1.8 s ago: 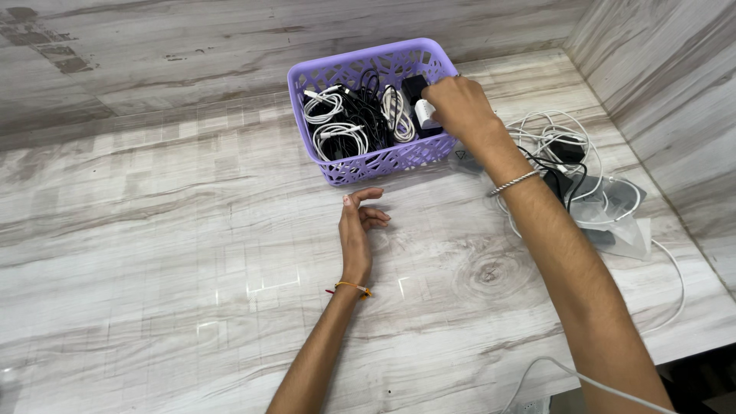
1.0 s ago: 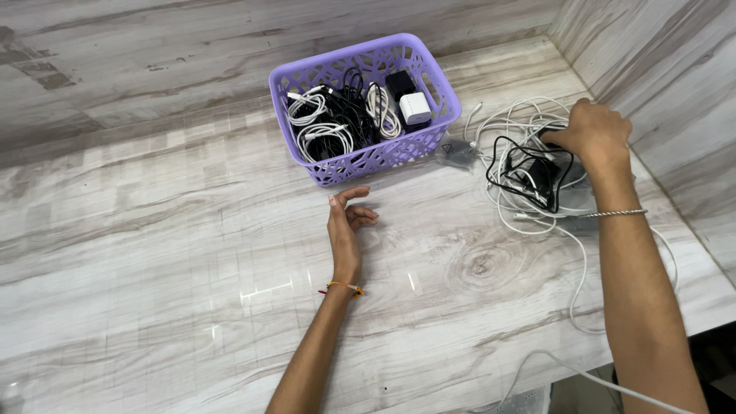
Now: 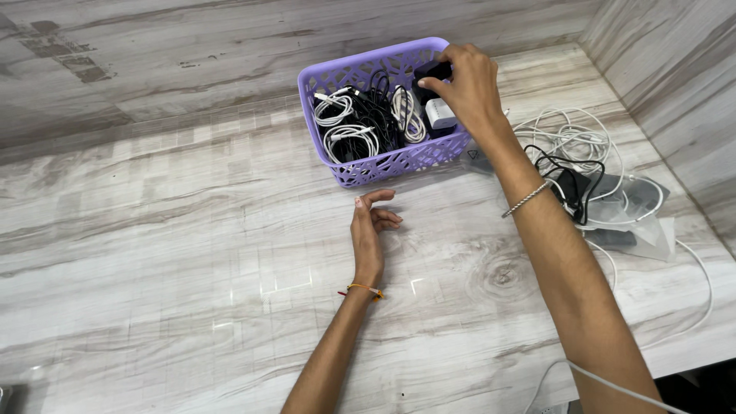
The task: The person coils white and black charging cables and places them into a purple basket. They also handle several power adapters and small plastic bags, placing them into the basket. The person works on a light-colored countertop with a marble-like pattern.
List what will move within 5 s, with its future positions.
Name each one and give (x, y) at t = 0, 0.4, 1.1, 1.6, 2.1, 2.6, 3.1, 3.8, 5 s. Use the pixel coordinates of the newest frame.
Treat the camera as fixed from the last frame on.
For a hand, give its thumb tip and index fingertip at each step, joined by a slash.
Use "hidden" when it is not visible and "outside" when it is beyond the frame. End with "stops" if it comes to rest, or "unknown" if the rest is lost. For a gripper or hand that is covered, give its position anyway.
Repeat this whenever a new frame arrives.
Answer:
adapter in frosted plastic bag: (477, 160) (477, 160) (477, 160) (477, 160) (477, 160) (477, 160) (477, 160) (466, 160) (407, 210)
left hand: (356, 200)/(390, 197) (355, 201)/(390, 197) (353, 200)/(389, 196) (354, 200)/(389, 197) (354, 201)/(389, 198) (353, 202)/(390, 197) (354, 201)/(391, 198) (371, 199)/(400, 199) (425, 218)/(414, 209)
right hand: (423, 84)/(443, 61) (421, 98)/(442, 74) (435, 107)/(443, 80) (449, 117)/(431, 97) (425, 93)/(406, 88) (424, 115)/(418, 94) (460, 94)/(460, 78) (464, 177)/(472, 153) (420, 221)/(418, 218)

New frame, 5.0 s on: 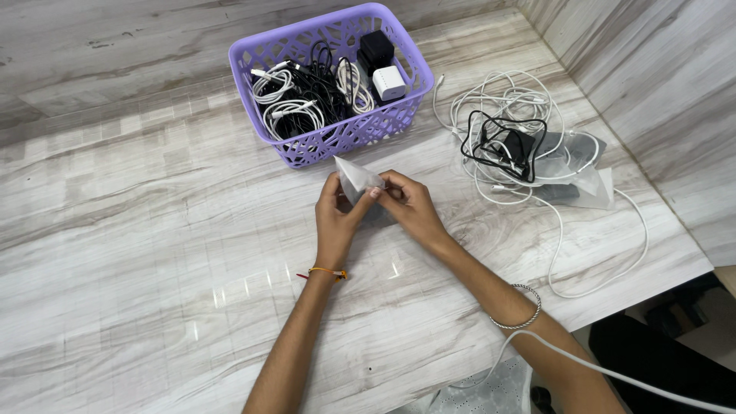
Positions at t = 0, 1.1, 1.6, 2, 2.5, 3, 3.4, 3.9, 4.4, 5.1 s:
adapter in frosted plastic bag: (361, 186) (379, 198) (368, 201) (377, 194) (381, 201) (414, 127) (398, 47) (385, 72) (380, 72) (386, 72)
left hand: (374, 189)/(363, 182) (368, 195)/(371, 184) (353, 195)/(366, 185) (378, 201)/(375, 174) (370, 193)/(366, 167) (336, 178)/(343, 167) (330, 174)/(342, 166) stops
right hand: (370, 193)/(369, 191) (393, 196)/(377, 191) (375, 219)/(376, 193) (390, 192)/(388, 179) (387, 198)/(378, 178) (427, 130)/(421, 117) (406, 42)/(417, 38) (398, 63)/(400, 55) (394, 69)/(388, 63) (436, 83)/(441, 65)

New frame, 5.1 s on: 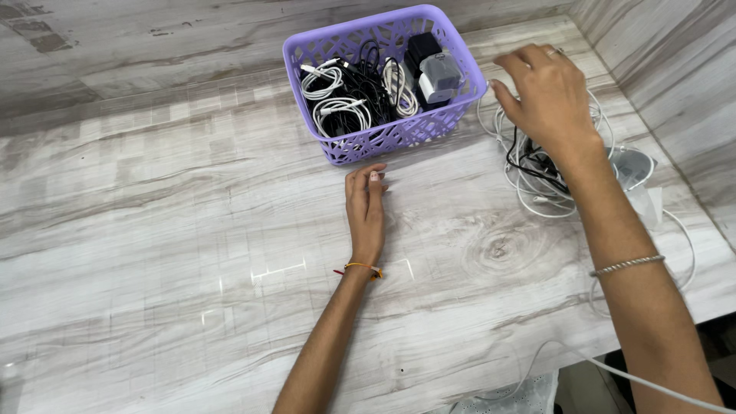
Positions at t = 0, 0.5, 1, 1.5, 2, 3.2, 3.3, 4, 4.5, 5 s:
black power adapter: (570, 158) (569, 159) (555, 156) (487, 197) (426, 211) (428, 171) (440, 131) (422, 27) stops
black cable: (535, 164) (535, 164) (538, 161) (551, 171) (531, 174) (510, 185) stops
left hand: (373, 174)/(387, 168) (376, 175)/(389, 168) (376, 174)/(389, 168) (378, 174)/(392, 168) (445, 224)/(433, 199) (397, 183)/(390, 161) (395, 183)/(390, 165) (395, 180)/(394, 166) (386, 178)/(393, 167) (384, 177)/(393, 166)
right hand: (495, 85)/(502, 67) (563, 178)/(564, 138) (545, 176)/(548, 135) (475, 196)/(476, 178) (459, 178)/(451, 167) (435, 195)/(433, 151) (441, 158)/(450, 112) (411, 39)/(439, 17) (437, 45)/(432, 27) (439, 46)/(415, 12)

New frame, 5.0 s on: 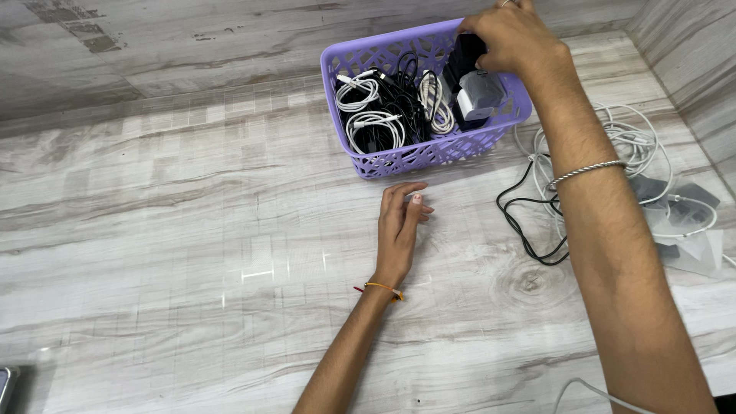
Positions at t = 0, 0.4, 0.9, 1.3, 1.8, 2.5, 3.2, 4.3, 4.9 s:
black power adapter: (470, 48) (469, 111) (450, 125) (457, 126) (470, 127) hidden hidden hidden hidden
adapter in frosted plastic bag: (651, 201) (651, 201) (651, 201) (651, 201) (655, 205) (660, 210) (731, 199) (422, 226) (439, 233)
left hand: (417, 197)/(426, 186) (416, 196)/(426, 186) (414, 195)/(426, 186) (412, 194)/(425, 186) (413, 194)/(427, 188) (418, 197)/(432, 191) (418, 199)/(432, 193) (405, 200)/(427, 205) (435, 222)/(437, 210)
right hand: (484, 65)/(461, 30) (483, 128)/(456, 92) (465, 125)/(438, 119) (449, 123)/(443, 126) (503, 58)/(502, 43) (638, 221)/(676, 187) (707, 209)/outside (422, 241)/(421, 221) (444, 234)/(437, 222)

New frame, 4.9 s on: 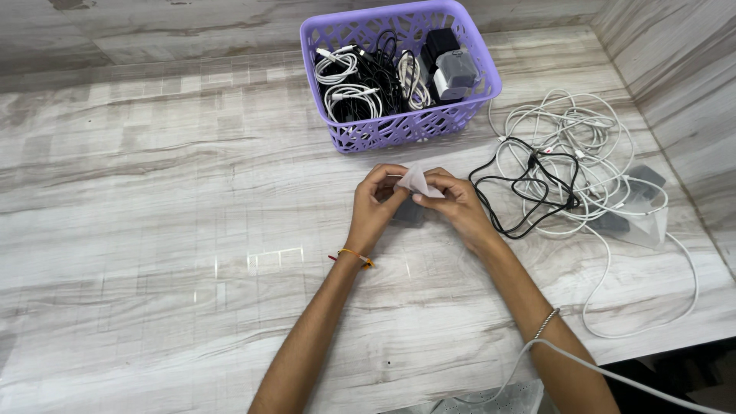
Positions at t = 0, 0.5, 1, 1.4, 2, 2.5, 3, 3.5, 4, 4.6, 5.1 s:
adapter in frosted plastic bag: (412, 197) (418, 181) (420, 167) (415, 172) (486, 87) (433, 92) (422, 101) (421, 100) (429, 102) (418, 103) (419, 105)
left hand: (408, 187)/(411, 176) (417, 189)/(410, 155) (418, 185)/(410, 159) (410, 181)/(402, 154) (398, 170)/(391, 145) (393, 169)/(392, 150) (390, 167)/(393, 152) stops
right hand: (417, 201)/(410, 189) (428, 202)/(415, 169) (428, 180)/(429, 165) (425, 184)/(437, 153) (489, 103)/(494, 83) (437, 103)/(451, 92) (438, 106)/(453, 94) (426, 111)/(444, 100) (453, 105)/(457, 99) (423, 104)/(434, 108) (410, 106)/(441, 103)

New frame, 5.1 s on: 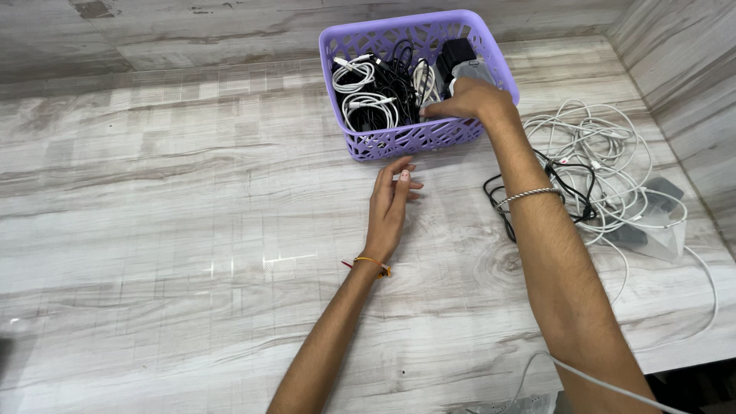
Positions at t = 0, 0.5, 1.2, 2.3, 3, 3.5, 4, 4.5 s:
adapter in frosted plastic bag: (646, 238) (646, 238) (646, 238) (646, 238) (640, 240) (643, 249) (676, 262) (442, 225)
left hand: (404, 173)/(410, 159) (403, 172)/(410, 159) (405, 172)/(412, 160) (403, 174)/(412, 161) (407, 173)/(416, 161) (406, 174)/(415, 161) (404, 175)/(413, 162) (461, 231)/(444, 179)
right hand: (427, 115)/(457, 112) (417, 124)/(445, 108) (423, 130)/(442, 114) (501, 130)/(526, 116) (621, 251)/(660, 223) (669, 273)/(680, 246) (707, 260)/(712, 260) (471, 215)/(472, 207)

